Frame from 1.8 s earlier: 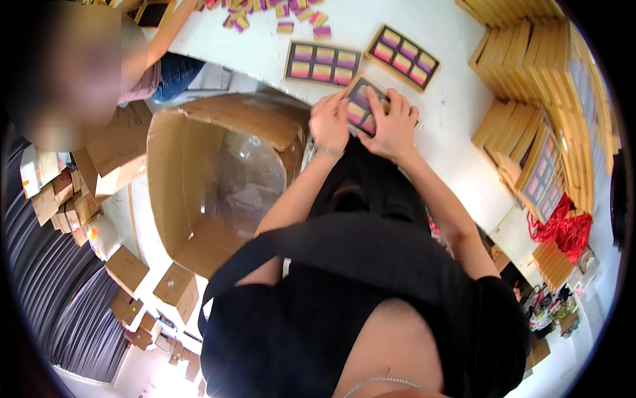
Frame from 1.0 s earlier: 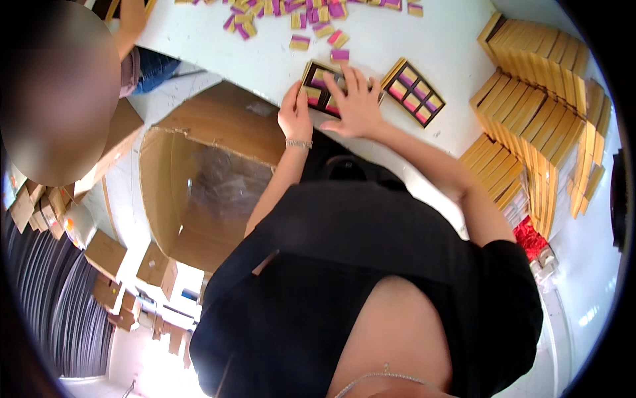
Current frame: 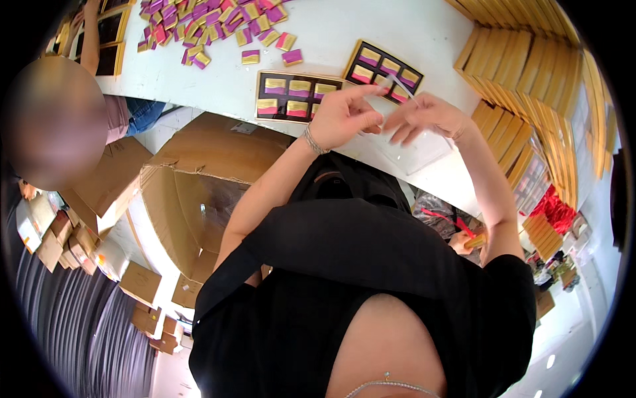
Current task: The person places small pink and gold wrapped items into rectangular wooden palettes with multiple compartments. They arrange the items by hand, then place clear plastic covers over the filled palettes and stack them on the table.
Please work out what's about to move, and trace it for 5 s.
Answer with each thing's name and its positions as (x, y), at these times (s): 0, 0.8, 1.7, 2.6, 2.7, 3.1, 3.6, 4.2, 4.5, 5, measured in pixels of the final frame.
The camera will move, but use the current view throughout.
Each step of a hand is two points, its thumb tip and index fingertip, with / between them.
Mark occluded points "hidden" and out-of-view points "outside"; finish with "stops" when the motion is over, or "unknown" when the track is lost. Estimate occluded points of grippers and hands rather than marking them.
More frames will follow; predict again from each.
filled gold six-compartment palette: (299, 98) (299, 98) (300, 95) (299, 92) (299, 91) (306, 90) (299, 100) (473, 173) (542, 219) (540, 191)
filled gold six-compartment palette: (384, 73) (395, 70) stops
clear plastic cover: (415, 134) (395, 70) stops
clear plastic cover: hidden hidden (295, 91) (296, 86) (297, 86) (308, 87) (299, 99) (468, 167) (542, 218) (540, 190)
left hand: (372, 113)/(374, 90) (369, 50)/(363, 46) (243, 122)/(256, 100) (282, 95)/(265, 90) (272, 99)/(263, 92) (268, 101)/(258, 96) (270, 112)/(250, 110) (482, 182)/(483, 142) (518, 170)/(523, 132) (518, 164)/(514, 128)
right hand: (409, 128)/(389, 108) (377, 90)/(395, 53) (306, 120)/(281, 85) (302, 122)/(281, 88) (303, 122)/(281, 88) (308, 117)/(283, 84) (300, 105)/(308, 77) (482, 194)/(491, 177) (545, 225)/(543, 215) (543, 196)/(538, 185)

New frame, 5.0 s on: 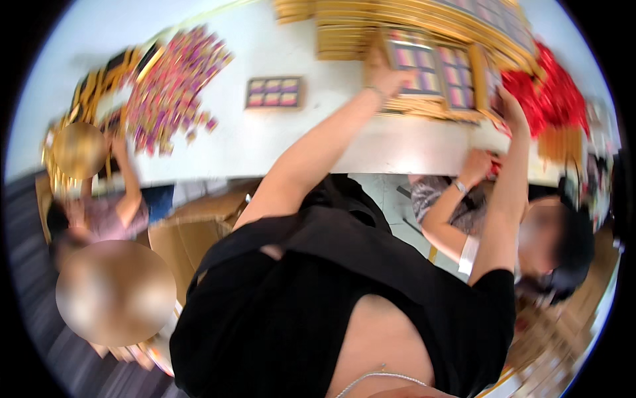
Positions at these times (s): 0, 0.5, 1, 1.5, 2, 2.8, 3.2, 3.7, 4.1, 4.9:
filled gold six-compartment palette: (492, 85) (471, 71) (491, 87) (479, 81) hidden hidden hidden hidden hidden hidden
filled gold six-compartment palette: (274, 94) (274, 94) (268, 97) (303, 108) (468, 89) hidden hidden hidden hidden hidden
clear plastic cover: (274, 94) (274, 94) (268, 97) (301, 106) hidden hidden hidden hidden hidden hidden
clear plastic cover: (492, 85) (471, 71) (491, 87) (479, 81) hidden hidden hidden hidden hidden hidden
pile of pink, purple and gold wrapped items: (177, 90) (177, 90) (177, 90) (177, 90) (177, 90) (158, 94) (147, 99) (153, 104) (158, 104) (164, 93)
empty gold palette with black compartments: (149, 62) (149, 62) (149, 62) (149, 62) (149, 62) (149, 62) (149, 62) (143, 57) (144, 55) (106, 75)
left hand: (410, 72)/(387, 52) (410, 71)/(371, 53) (298, 129)/(293, 94) (306, 137)/(311, 111) (461, 111)/(472, 99) (227, 109)/(215, 92) (205, 108)/(190, 93) (195, 156)/(172, 151) (174, 142)/(150, 148) (139, 89)/(127, 94)
right hand: (497, 85)/(486, 82) (472, 64)/(481, 59) (491, 85)/(493, 80) (494, 99)/(513, 95) (483, 82)/(485, 71) (209, 34)/(207, 23) (179, 58)/(176, 47) (159, 58)/(145, 48) (167, 45)/(161, 46) (130, 58)/(132, 53)

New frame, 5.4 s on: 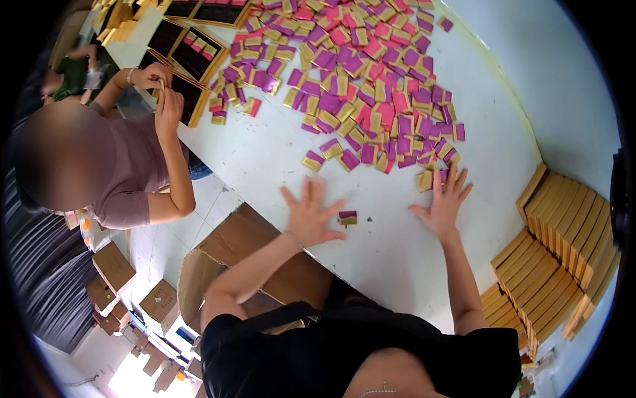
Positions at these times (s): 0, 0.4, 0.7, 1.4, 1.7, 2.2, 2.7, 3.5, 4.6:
pile of pink, purple and gold wrapped items: (358, 85) (352, 34) (328, 37) stops
small taped cardboard box: hidden hidden hidden (229, 296) (229, 296) (229, 296) (229, 300) (231, 301) (206, 335)
clear bag of pink and gold wrapped items: hidden hidden hidden hidden hidden hidden (228, 314) (227, 296) (208, 331)
left hand: (343, 225)/(334, 178) (359, 102)/(341, 57) (342, 195)/(336, 167) (338, 361)/(338, 357) (365, 348)/(367, 345) (258, 343)/(259, 341) (227, 312)/(226, 309) (231, 301)/(234, 302) (208, 345)/(207, 345)
right hand: (415, 194)/(444, 159) (390, 88)/(418, 50) (396, 143)/(405, 121) (264, 354)/(262, 353) (240, 377)/(239, 378) (221, 318)/(223, 313) (237, 314)/(237, 310) (227, 308)/(225, 303) (210, 322)/(206, 314)

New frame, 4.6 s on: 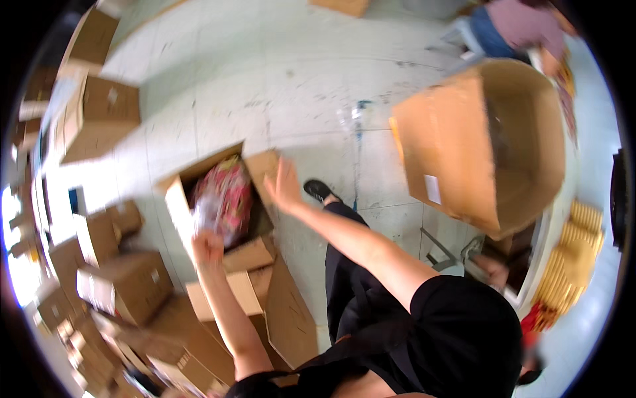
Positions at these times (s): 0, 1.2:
clear bag of pink and gold wrapped items: (223, 201) (274, 265)
left hand: (205, 234)/(198, 235) outside
right hand: (262, 183)/(276, 160) (291, 285)/(285, 282)

